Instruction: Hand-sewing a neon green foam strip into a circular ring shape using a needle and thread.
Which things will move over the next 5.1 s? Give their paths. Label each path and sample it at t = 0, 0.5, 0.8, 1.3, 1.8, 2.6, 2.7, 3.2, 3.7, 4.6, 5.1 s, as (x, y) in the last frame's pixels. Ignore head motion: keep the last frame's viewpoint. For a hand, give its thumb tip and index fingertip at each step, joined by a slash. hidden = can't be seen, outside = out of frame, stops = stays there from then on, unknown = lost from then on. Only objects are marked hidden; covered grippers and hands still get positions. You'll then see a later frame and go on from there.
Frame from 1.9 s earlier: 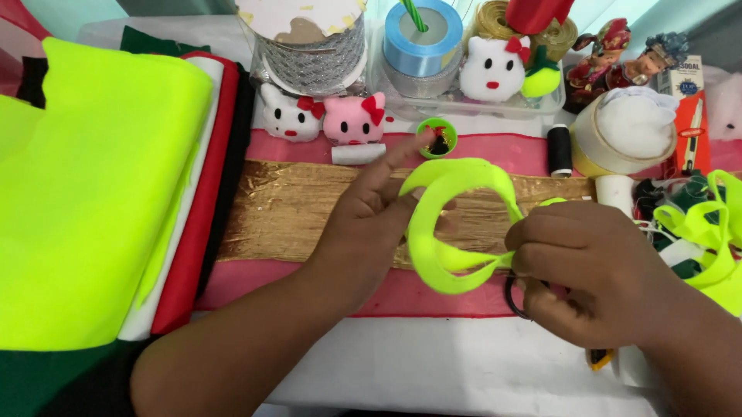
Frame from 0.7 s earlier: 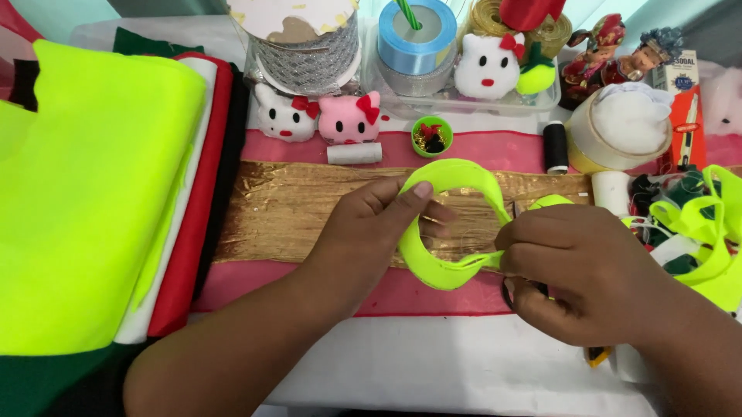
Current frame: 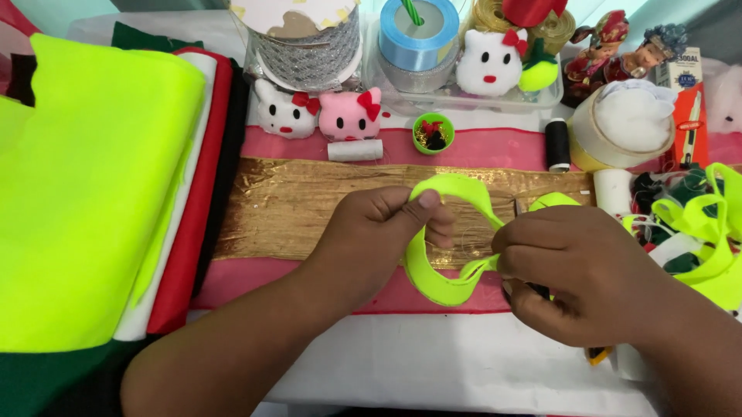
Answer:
neon green foam ring: (452, 237) (455, 210) (451, 209) (467, 191) (458, 193) (462, 192) (463, 194) (462, 192) (461, 192) (470, 191) (461, 197)
left hand: (436, 193)/(452, 223) (446, 213)/(432, 150) (422, 234)/(429, 133) (470, 233)/(467, 218) (472, 247)/(465, 223) (473, 251)/(484, 226) (474, 245)/(462, 218) (450, 206)/(453, 201) (439, 196)/(458, 181) (463, 241)/(470, 188) (479, 264)/(476, 202)
right hand: (506, 270)/(507, 279) (515, 261)/(517, 272) (516, 259)/(515, 272) (525, 243)/(520, 250) (509, 259)/(507, 264) (517, 256)/(515, 266) (511, 257)/(512, 267) (516, 253)/(511, 259) (514, 253)/(512, 256) (515, 257)/(517, 260) (506, 263)/(509, 269)

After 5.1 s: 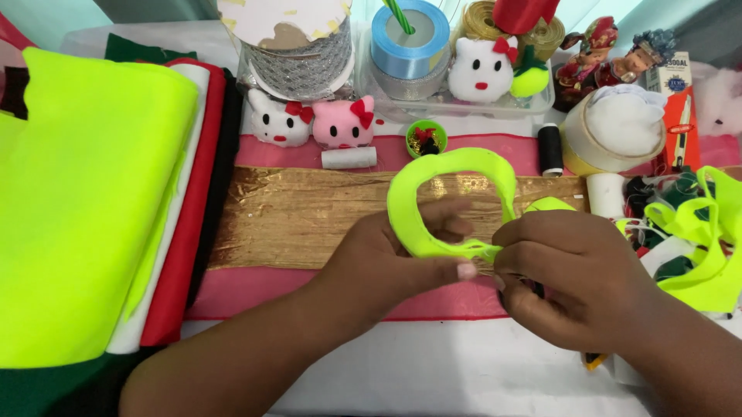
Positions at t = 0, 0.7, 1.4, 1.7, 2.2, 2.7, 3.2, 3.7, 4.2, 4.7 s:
neon green foam ring: (452, 203) (450, 195) (443, 213) (443, 213) (440, 214) (441, 209) (437, 217) (443, 221) (445, 227) (449, 236)
sewing needle with white thread: hidden hidden (471, 275) (473, 272) (471, 271) (471, 263) (470, 262) (466, 255) (473, 263) (476, 234)
left hand: (471, 271)/(468, 208) (467, 253)/(475, 219) (458, 249)/(470, 218) (460, 250)/(473, 228) (457, 259)/(469, 238) (456, 257)/(459, 237) (457, 263)/(460, 246) (451, 254)/(457, 239) (458, 259)/(466, 241) (461, 270)/(480, 254)
right hand: (498, 269)/(501, 275) (503, 259)/(501, 259) (482, 273)/(481, 274) (486, 271)/(483, 274) (483, 271)/(480, 273) (481, 268)/(477, 268) (483, 266)/(479, 266) (469, 309)/(484, 234) (469, 303)/(474, 244) (490, 244)/(471, 241)

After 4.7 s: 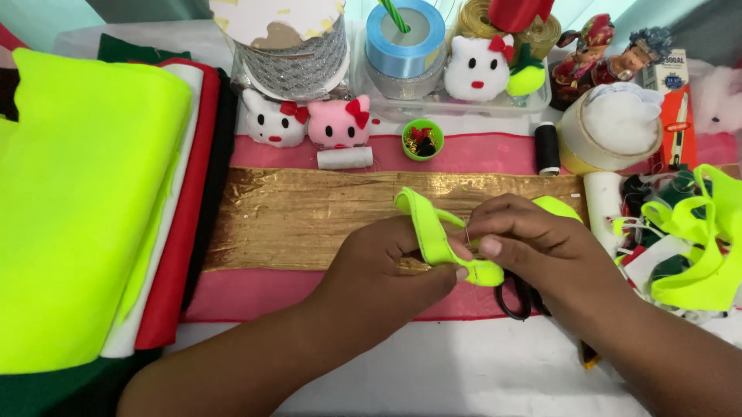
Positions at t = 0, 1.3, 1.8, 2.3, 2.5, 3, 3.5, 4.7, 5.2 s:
neon green foam ring: (441, 237) (432, 215) (426, 215) (424, 223) (430, 228) (443, 218) (397, 220) (452, 203) (462, 200)
sewing needle with white thread: (468, 235) (660, 136) (709, 114) (688, 104) (666, 119) (605, 160) (534, 208) (555, 190) (562, 181)
left hand: (453, 271)/(472, 254) (426, 249)/(453, 239) (429, 238)/(446, 232) (430, 235)/(447, 230) (435, 241)/(450, 231) (452, 251)/(459, 234) (397, 207)/(403, 230) (411, 188)/(423, 174) (431, 208)/(442, 192)
right hand: (482, 245)/(464, 242) (680, 118)/(671, 124) outside/(701, 93) outside/(740, 86) outside/(721, 136) (483, 280)/(476, 248) (540, 203)/(511, 203) (534, 198)/(497, 192) (545, 180)/(501, 177)

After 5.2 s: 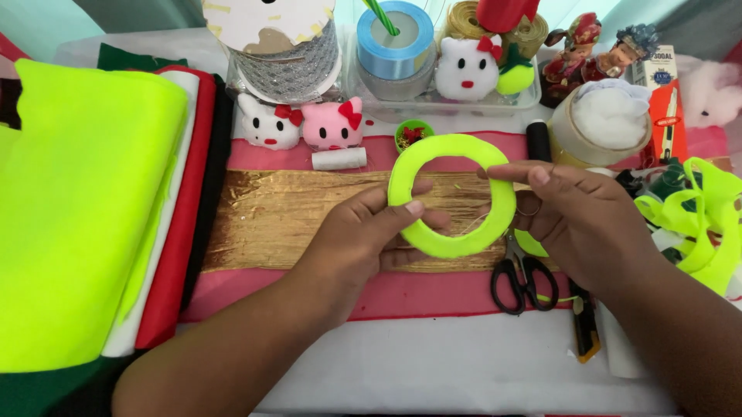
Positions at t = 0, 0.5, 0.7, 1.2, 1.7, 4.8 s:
neon green foam ring: (451, 195) (416, 199) (419, 197) (422, 199) (425, 203) (441, 253)
sewing needle with white thread: (548, 174) (542, 165) (501, 202) (467, 232) (487, 229) hidden
left hand: (419, 203)/(432, 187) (408, 191)/(426, 183) (406, 193)/(426, 184) (424, 210)/(444, 195) (427, 211)/(449, 194) (435, 276)/(473, 231)
right hand: (532, 173)/(490, 172) (534, 167)/(506, 185) (518, 199)/(506, 215) (473, 242)/(471, 234) (504, 231)/(500, 230) unknown

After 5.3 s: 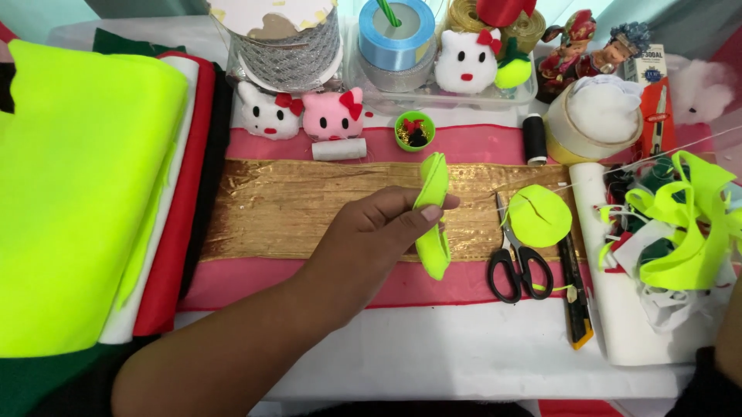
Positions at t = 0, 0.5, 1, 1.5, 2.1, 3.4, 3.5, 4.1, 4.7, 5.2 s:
neon green foam ring: (432, 214) (433, 228) (437, 235) (447, 231) (433, 214) (436, 205) (435, 208) (437, 200) (440, 202) (449, 214)
sewing needle with white thread: hidden (667, 115) (650, 96) (635, 101) (458, 235) (491, 226) (493, 236) (483, 213) (465, 225) (463, 226)
left hand: (433, 211)/(453, 198) (433, 222)/(422, 159) (429, 231)/(451, 211) (440, 240)/(462, 221) (439, 226)/(450, 209) (434, 223)/(461, 193) (430, 223)/(455, 194) (435, 226)/(447, 187) (439, 231)/(459, 206) (439, 235)/(467, 179)

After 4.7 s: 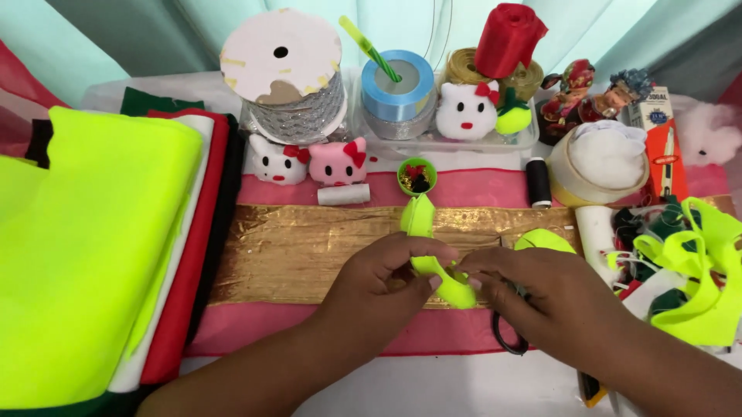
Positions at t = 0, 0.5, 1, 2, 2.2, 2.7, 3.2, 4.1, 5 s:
neon green foam ring: (435, 253) (442, 269) (447, 275) (447, 279) (446, 279) (447, 280) (449, 284) stops
sewing needle with white thread: (461, 275) (458, 279) (459, 289) (460, 291) (461, 291) (460, 293) (457, 297) (461, 302) (449, 301)
left hand: (435, 281)/(454, 258) (433, 289)/(459, 235) (437, 295)/(467, 242) (433, 298)/(469, 244) (432, 298)/(468, 242) (433, 298)/(468, 242) (433, 303)/(470, 243) (448, 308)/(462, 247) (446, 300)/(451, 238)
right hand: (479, 288)/(461, 269) (488, 290)/(461, 273) (492, 296)/(464, 288) (493, 297)/(466, 289) (494, 294)/(468, 288) (494, 295)/(464, 289) (494, 297)/(466, 294) (486, 304)/(463, 301) (461, 309)/(436, 294)

